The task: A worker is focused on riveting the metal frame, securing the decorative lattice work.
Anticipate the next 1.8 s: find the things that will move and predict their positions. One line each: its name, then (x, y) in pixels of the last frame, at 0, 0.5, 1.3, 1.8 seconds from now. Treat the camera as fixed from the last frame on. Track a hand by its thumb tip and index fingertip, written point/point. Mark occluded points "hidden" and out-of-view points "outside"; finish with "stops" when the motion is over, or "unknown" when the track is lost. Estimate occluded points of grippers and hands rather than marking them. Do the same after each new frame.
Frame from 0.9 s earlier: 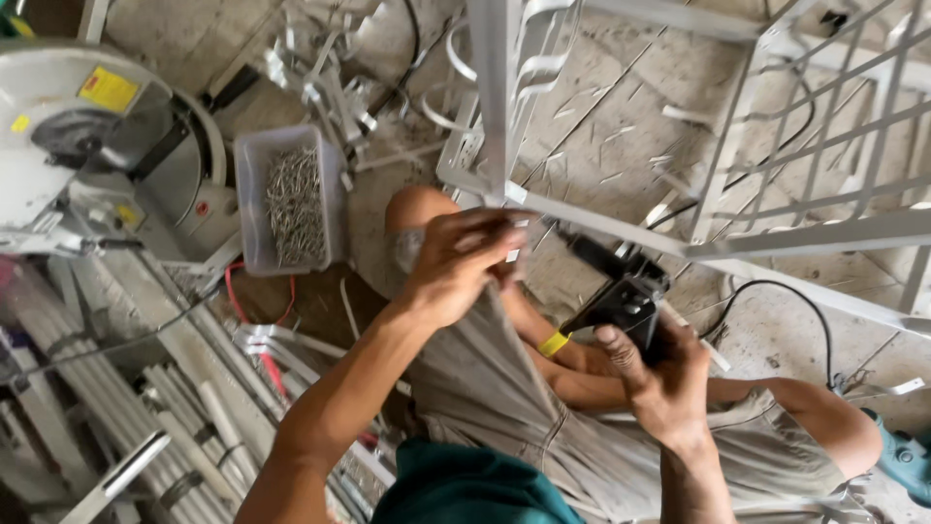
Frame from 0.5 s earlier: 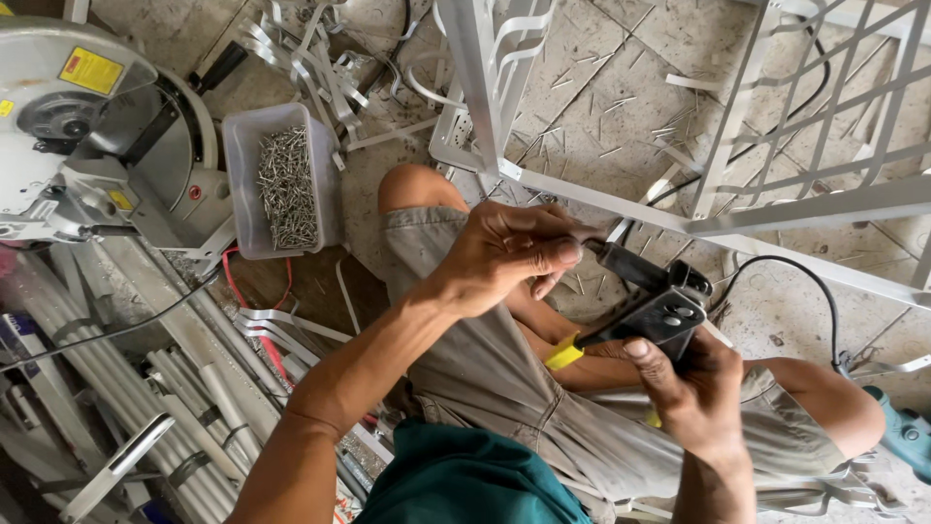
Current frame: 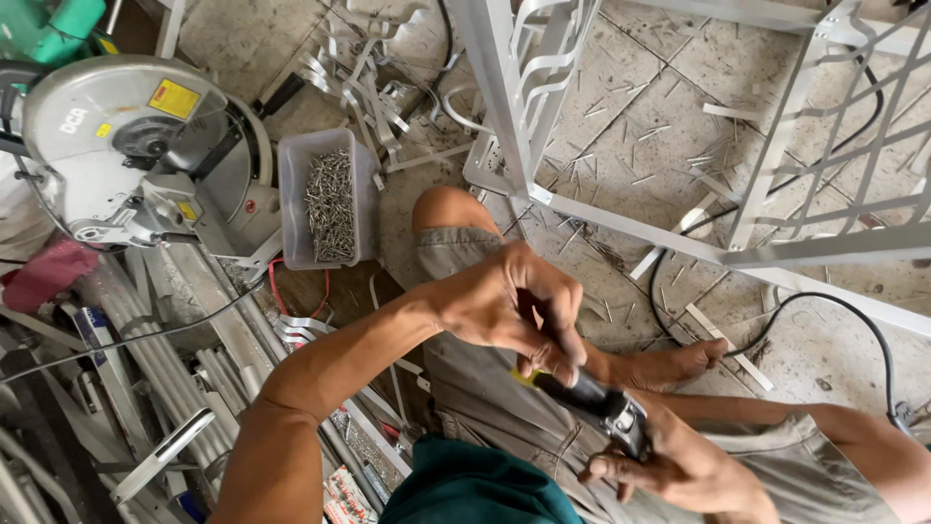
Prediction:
black hand riveter with yellow grips: (608, 410) (668, 168) (639, 129) (630, 136)
left hand: (557, 375)/(572, 357) (526, 114)/(468, 24) (536, 87)/(507, 27) (529, 100)/(509, 29)
right hand: (638, 486)/(595, 392) (620, 207)/(631, 184) (598, 169)/(599, 167) (585, 173)/(598, 171)

